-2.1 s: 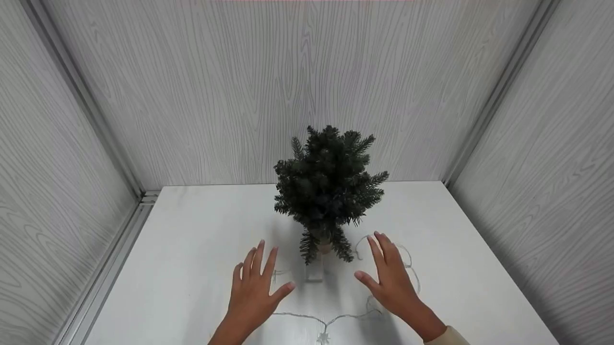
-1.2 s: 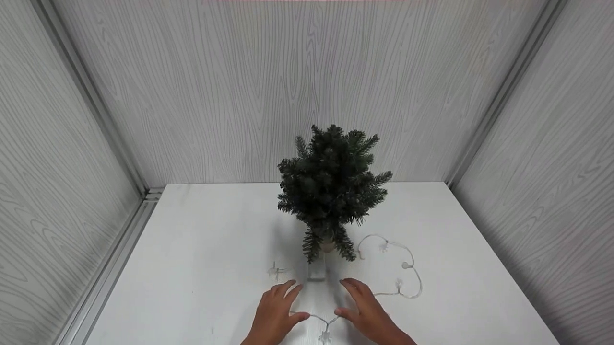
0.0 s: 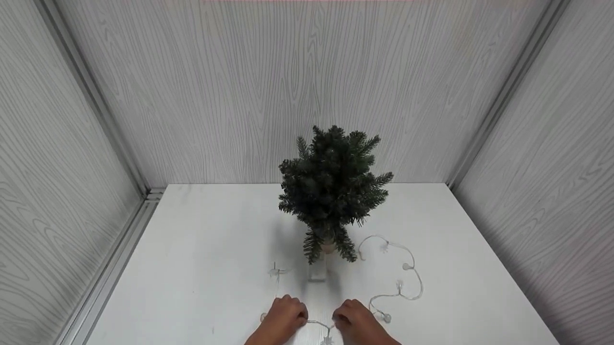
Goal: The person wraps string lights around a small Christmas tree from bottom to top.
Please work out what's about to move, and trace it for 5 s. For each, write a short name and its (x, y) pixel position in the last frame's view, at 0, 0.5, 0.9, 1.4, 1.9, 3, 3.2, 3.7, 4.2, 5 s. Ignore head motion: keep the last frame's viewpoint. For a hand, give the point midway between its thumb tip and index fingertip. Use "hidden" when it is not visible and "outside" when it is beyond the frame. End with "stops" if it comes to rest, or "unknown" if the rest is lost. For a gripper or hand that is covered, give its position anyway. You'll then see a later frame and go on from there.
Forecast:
white string lights: (372, 301) (371, 301) (372, 303) (378, 300) (351, 283) (368, 259) (375, 254) (392, 240) (399, 234) (386, 216)
left hand: (302, 316) (307, 310) (314, 306) (314, 304) (306, 293) (291, 240) (294, 235) (305, 234) (312, 238) (303, 230)
right hand: (330, 315) (320, 312) (320, 311) (331, 298) (349, 283) (366, 264) (373, 259) (397, 244) (405, 232) (388, 213)

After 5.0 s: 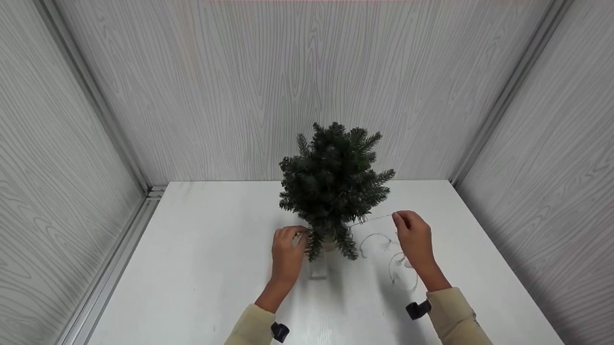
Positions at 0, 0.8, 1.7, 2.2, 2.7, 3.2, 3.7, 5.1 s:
white string lights: (386, 217) (388, 228) (398, 250) (404, 244) (408, 245) (412, 250) (417, 246) (417, 241)
left hand: (304, 228) (337, 239) (390, 230) (387, 226) (388, 225) (386, 219) (385, 219) (432, 203)
right hand: (389, 211) (391, 223) (392, 232) (406, 246) (418, 258) (422, 271) (445, 268) (438, 215)

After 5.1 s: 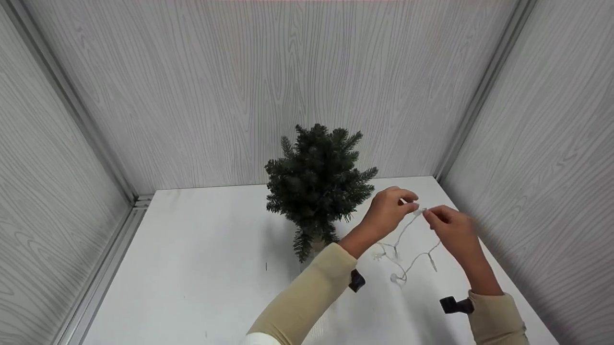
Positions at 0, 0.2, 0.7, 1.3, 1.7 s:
white string lights: (401, 236) (402, 235) (398, 230) (392, 207) (386, 191)
left hand: (413, 198) (417, 197) (412, 193) (402, 163) (397, 147)
right hand: (420, 209) (416, 205) (414, 196) (412, 198) (407, 195)

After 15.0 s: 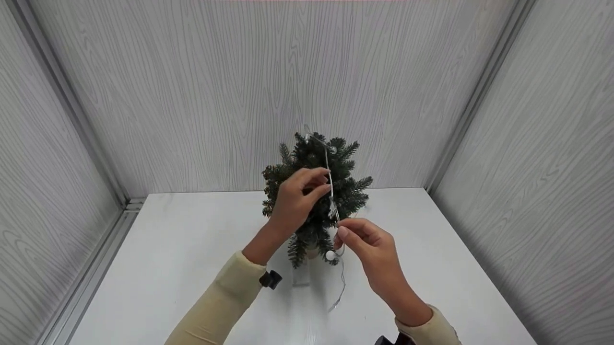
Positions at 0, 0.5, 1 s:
white string lights: (331, 187) (329, 187) (319, 165)
left hand: (326, 175) (326, 154) (309, 115)

